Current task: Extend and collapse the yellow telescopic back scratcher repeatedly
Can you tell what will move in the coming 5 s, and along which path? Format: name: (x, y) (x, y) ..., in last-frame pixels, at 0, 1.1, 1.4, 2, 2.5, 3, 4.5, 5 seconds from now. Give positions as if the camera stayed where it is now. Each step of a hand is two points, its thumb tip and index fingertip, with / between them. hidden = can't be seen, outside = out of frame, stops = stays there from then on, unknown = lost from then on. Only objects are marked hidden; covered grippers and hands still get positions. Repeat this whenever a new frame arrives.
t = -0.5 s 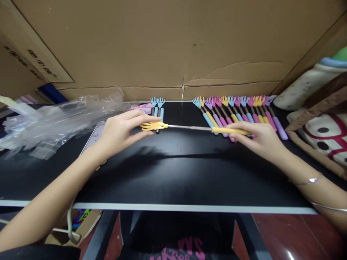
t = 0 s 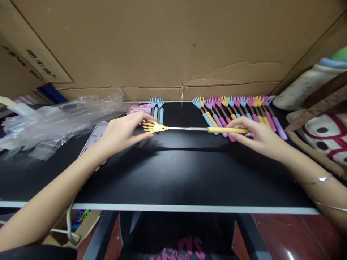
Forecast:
yellow telescopic back scratcher: (195, 129) (196, 136) (193, 135) (192, 135) (192, 136) (191, 122) (191, 127) (193, 132)
left hand: (153, 133)/(152, 122) (162, 145)/(166, 133) (160, 139)/(165, 131) (159, 138)/(166, 128) (157, 137)/(163, 128) (142, 125)/(145, 117) (118, 129)/(125, 126) (138, 138)/(141, 133)
right hand: (230, 134)/(227, 129) (227, 130)/(219, 132) (225, 134)/(216, 134) (223, 136)/(212, 135) (219, 142)/(212, 137) (239, 128)/(233, 126) unknown

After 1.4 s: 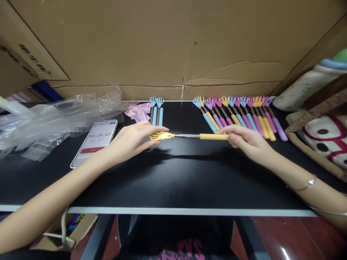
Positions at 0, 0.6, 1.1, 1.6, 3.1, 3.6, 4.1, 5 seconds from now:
yellow telescopic back scratcher: (194, 136) (193, 136) (192, 137) (191, 122) (191, 127) (193, 133) (195, 146) (197, 116)
left hand: (159, 140)/(165, 131) (159, 138)/(166, 128) (157, 138)/(162, 128) (141, 125)/(145, 117) (116, 129)/(124, 126) (137, 139)/(140, 133) (160, 149)/(155, 147) (125, 120)/(119, 122)
right hand: (226, 135)/(217, 135) (224, 137)/(213, 136) (220, 143)/(213, 138) (240, 129)/(233, 126) unknown

